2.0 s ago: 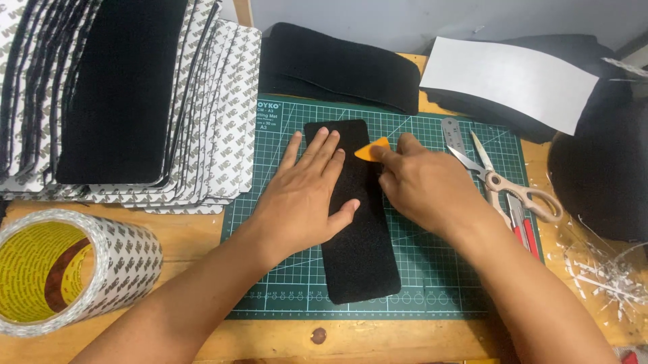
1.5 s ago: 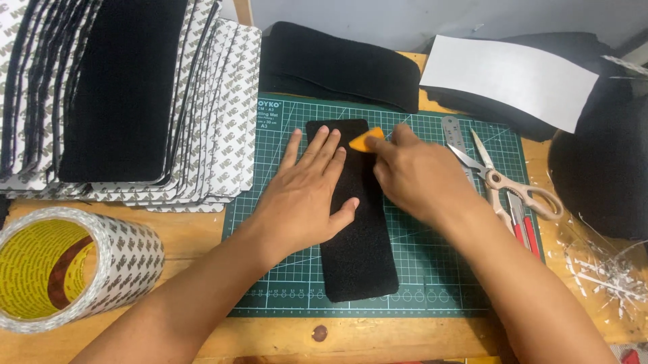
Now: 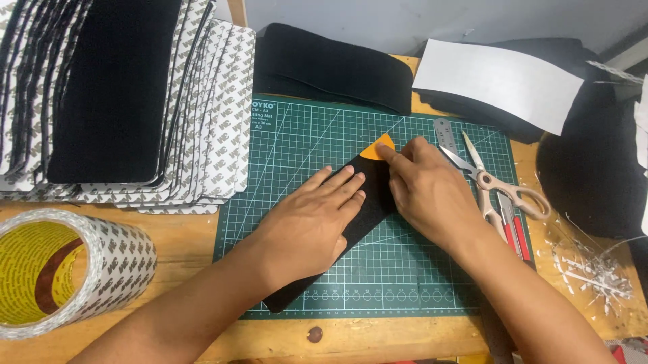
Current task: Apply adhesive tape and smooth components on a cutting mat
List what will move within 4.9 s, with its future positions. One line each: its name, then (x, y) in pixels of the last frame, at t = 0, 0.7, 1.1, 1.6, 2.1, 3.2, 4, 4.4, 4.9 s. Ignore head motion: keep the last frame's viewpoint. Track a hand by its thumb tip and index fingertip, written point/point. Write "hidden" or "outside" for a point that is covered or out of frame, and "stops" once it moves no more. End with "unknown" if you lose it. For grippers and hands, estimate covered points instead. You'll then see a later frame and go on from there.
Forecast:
black pad with white 3M adhesive backing: (336, 224) (335, 213) (360, 222) (355, 219) (355, 211) (363, 217) stops
orange plastic scraper: (385, 152) (439, 180) (384, 180) (413, 236) (438, 242) (382, 169) (350, 143) (342, 153) (327, 145)
left hand: (343, 236)/(363, 194) (337, 230)/(383, 216) (335, 197)/(342, 170) (353, 212)/(332, 167) (352, 207)/(333, 160) (360, 223)/(342, 177) (359, 227)/(342, 186) (361, 229)/(342, 192) (355, 231)/(342, 196)
right hand: (393, 170)/(382, 143) (459, 212)/(437, 173) (397, 203)/(381, 174) (425, 266)/(410, 229) (459, 275)/(439, 236) (386, 192)/(379, 160) (357, 156)/(348, 136) (345, 169)/(340, 145) (331, 160)/(324, 136)

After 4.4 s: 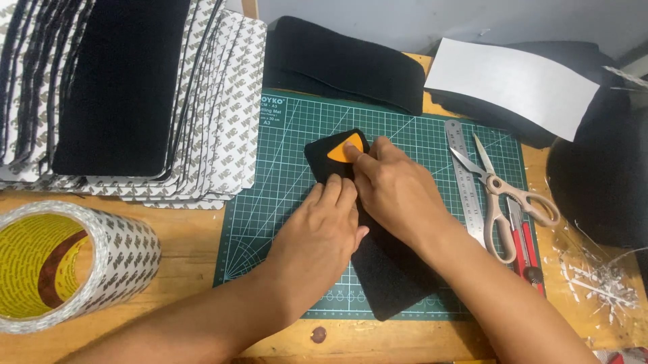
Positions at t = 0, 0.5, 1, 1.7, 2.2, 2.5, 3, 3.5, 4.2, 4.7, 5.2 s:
orange plastic scraper: (352, 152) (337, 143) (333, 150) (332, 152) (328, 148) (326, 149) (334, 167) (329, 149) (330, 149) (334, 151) (361, 140)
left hand: (370, 230)/(351, 192) (363, 232)/(350, 196) (360, 229)/(348, 202) (355, 228)/(349, 201) (352, 230)/(350, 205) (353, 227)/(346, 204) (345, 230)/(352, 202) (353, 227)/(347, 203) (353, 231)/(347, 202) (360, 233)/(349, 197) (356, 236)/(350, 197)
right hand: (355, 168)/(351, 143) (341, 159)/(335, 134) (337, 167)/(330, 144) (338, 167)/(330, 146) (335, 163)/(326, 141) (336, 164)/(326, 142) (341, 182)/(333, 165) (335, 162)/(329, 144) (336, 162)/(329, 144) (343, 171)/(332, 145) (367, 156)/(357, 135)

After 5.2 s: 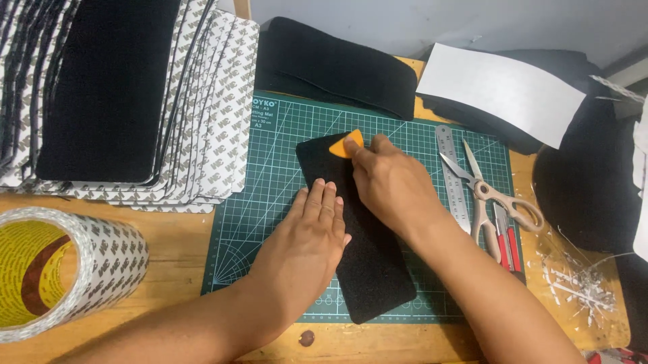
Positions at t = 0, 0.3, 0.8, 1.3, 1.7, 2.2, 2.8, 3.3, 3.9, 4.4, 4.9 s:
black pad with white 3M adhesive backing: (356, 224) (355, 224) (356, 223) (357, 223) (361, 225) (365, 226) (392, 236) (367, 211) (364, 220) (363, 223) (360, 225)
orange plastic scraper: (352, 147) (337, 165) (322, 149) (330, 136) (449, 161) (483, 184) (483, 184) (483, 184) (483, 184) (462, 173) (446, 160)
left hand: (346, 240)/(341, 202) (348, 239)/(342, 200) (348, 238)/(336, 207) (350, 236)/(339, 203) (353, 232)/(350, 196) (356, 231)/(351, 191) (370, 207)/(375, 182) (327, 190)/(329, 168) (330, 177)/(323, 160) (352, 204)/(348, 170) (361, 232)/(356, 182)
right hand: (358, 162)/(349, 140) (341, 183)/(334, 159) (327, 165)/(318, 145) (332, 153)/(325, 129) (449, 172)/(453, 167) (392, 165)/(391, 145) (402, 185)/(372, 158) (397, 169)/(406, 137) (409, 160)/(405, 146) (455, 189)/(461, 168) (447, 188)/(444, 172)

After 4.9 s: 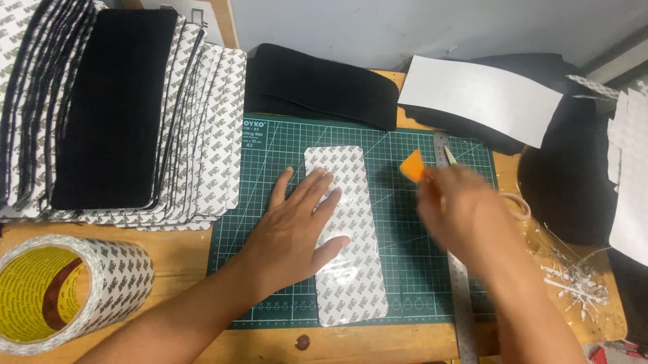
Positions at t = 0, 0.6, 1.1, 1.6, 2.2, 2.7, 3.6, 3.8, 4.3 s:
orange plastic scraper: (418, 170) (370, 205) (359, 168) (358, 151) (359, 167) (357, 164) (361, 162) (351, 157) (312, 145)
left hand: (345, 240)/(339, 194) (345, 243)/(335, 189) (345, 243)/(333, 189) (347, 244)/(333, 189) (346, 243)/(333, 189) (345, 243)/(332, 190) (345, 242)/(331, 187) stops
right hand: (424, 195)/(422, 180) (369, 232)/(366, 206) (360, 188)/(359, 162) (358, 167)/(357, 145) (359, 185)/(359, 171) (363, 182)/(358, 163) (376, 181)/(359, 158) (365, 172)/(351, 151) (336, 158)/(308, 139)

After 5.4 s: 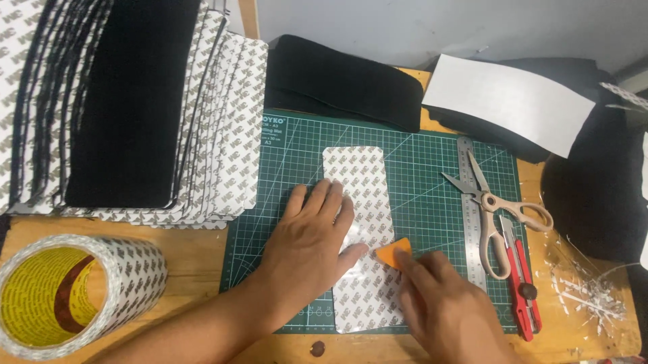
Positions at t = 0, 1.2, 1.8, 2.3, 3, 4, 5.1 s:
orange plastic scraper: (399, 256) (395, 208) (405, 301) (356, 226) (356, 292) (335, 173) (414, 273)
left hand: (367, 248)/(349, 200) (366, 247)/(348, 200) (366, 248)/(347, 198) (334, 197)/(339, 158) (351, 209)/(344, 165) (369, 355)/(359, 343) (351, 227)/(341, 212)
right hand: (404, 290)/(400, 253) (397, 230)/(388, 217) (405, 341)/(406, 294) (361, 254)/(357, 234) (359, 336)/(353, 289) (328, 191)/(326, 179) (426, 312)/(411, 277)

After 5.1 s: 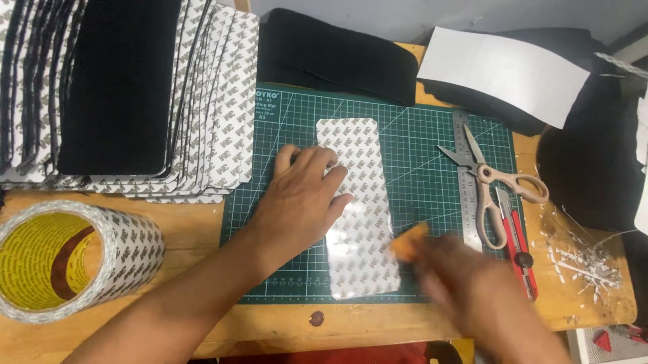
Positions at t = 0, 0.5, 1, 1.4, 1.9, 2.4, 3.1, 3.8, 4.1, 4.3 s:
black pad with white 3M adhesive backing: (356, 206) (357, 204) (357, 203) (355, 210) (375, 155) (211, 98) (87, 78) (92, 79) stops
orange plastic scraper: (413, 246) (509, 193) stops
left hand: (349, 197)/(339, 183) (342, 177)/(325, 141) (337, 178)/(322, 149) (343, 184)/(335, 161) (317, 162)/(312, 158) (344, 167)/(329, 170) (329, 174)/(323, 190) (332, 171)/(334, 159) (334, 171)/(338, 152) (338, 168)/(335, 154)
right hand: (424, 279)/(409, 246) (449, 206)/(457, 171) (412, 191)/(403, 163) (385, 191)/(380, 165) (414, 137)/(413, 113) (267, 69)/(270, 48) (138, 31)/(158, 16) (144, 39)/(159, 15) (147, 46)/(168, 38) (248, 107)/(257, 119)

